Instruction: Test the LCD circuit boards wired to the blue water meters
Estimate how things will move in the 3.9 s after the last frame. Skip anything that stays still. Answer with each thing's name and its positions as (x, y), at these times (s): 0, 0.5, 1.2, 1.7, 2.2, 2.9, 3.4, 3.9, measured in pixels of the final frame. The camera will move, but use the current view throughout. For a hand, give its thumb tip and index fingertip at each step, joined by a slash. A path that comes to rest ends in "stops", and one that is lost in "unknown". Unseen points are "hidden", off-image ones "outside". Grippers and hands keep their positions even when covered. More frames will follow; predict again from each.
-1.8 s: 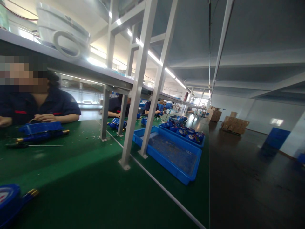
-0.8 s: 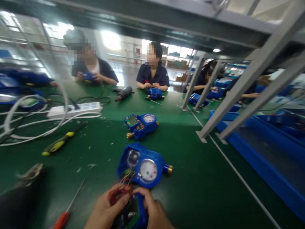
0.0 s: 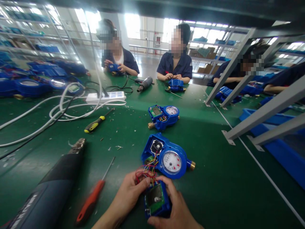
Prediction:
LCD circuit board in blue case with colored wires: (157, 200) (153, 203) stops
left hand: (153, 178)/(156, 180) (153, 179)/(155, 179) (138, 175)/(136, 169) (144, 181)/(146, 178) (145, 179)/(148, 178) (146, 177)/(148, 173) (145, 179)/(148, 176) (148, 177)/(147, 179)
right hand: (150, 224)/(157, 179) (160, 189)/(156, 182) (148, 181)/(149, 177) (148, 180)/(149, 177) (149, 180)/(148, 176) (152, 177)/(150, 174) stops

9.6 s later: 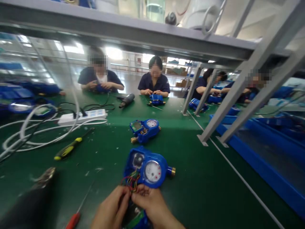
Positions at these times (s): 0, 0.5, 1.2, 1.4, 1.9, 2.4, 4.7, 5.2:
left hand: (129, 197)/(129, 201) (111, 185)/(109, 188) (118, 199)/(126, 198) (120, 196)/(128, 188) (127, 195)/(128, 195) (127, 194)/(130, 194) (123, 189)/(126, 191) (126, 183)/(128, 187)

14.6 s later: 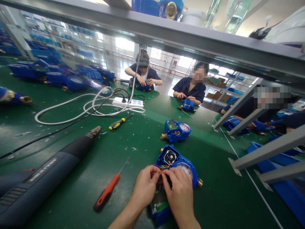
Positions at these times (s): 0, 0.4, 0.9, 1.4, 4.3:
left hand: (159, 173)/(161, 174) (159, 172)/(161, 174) (159, 172)/(162, 174) (148, 160)/(149, 160) (158, 173)/(157, 176)
right hand: (167, 173)/(163, 174) (165, 174)/(163, 175) (166, 175)/(164, 177) (188, 187)/(187, 198) (163, 212)/(168, 195)

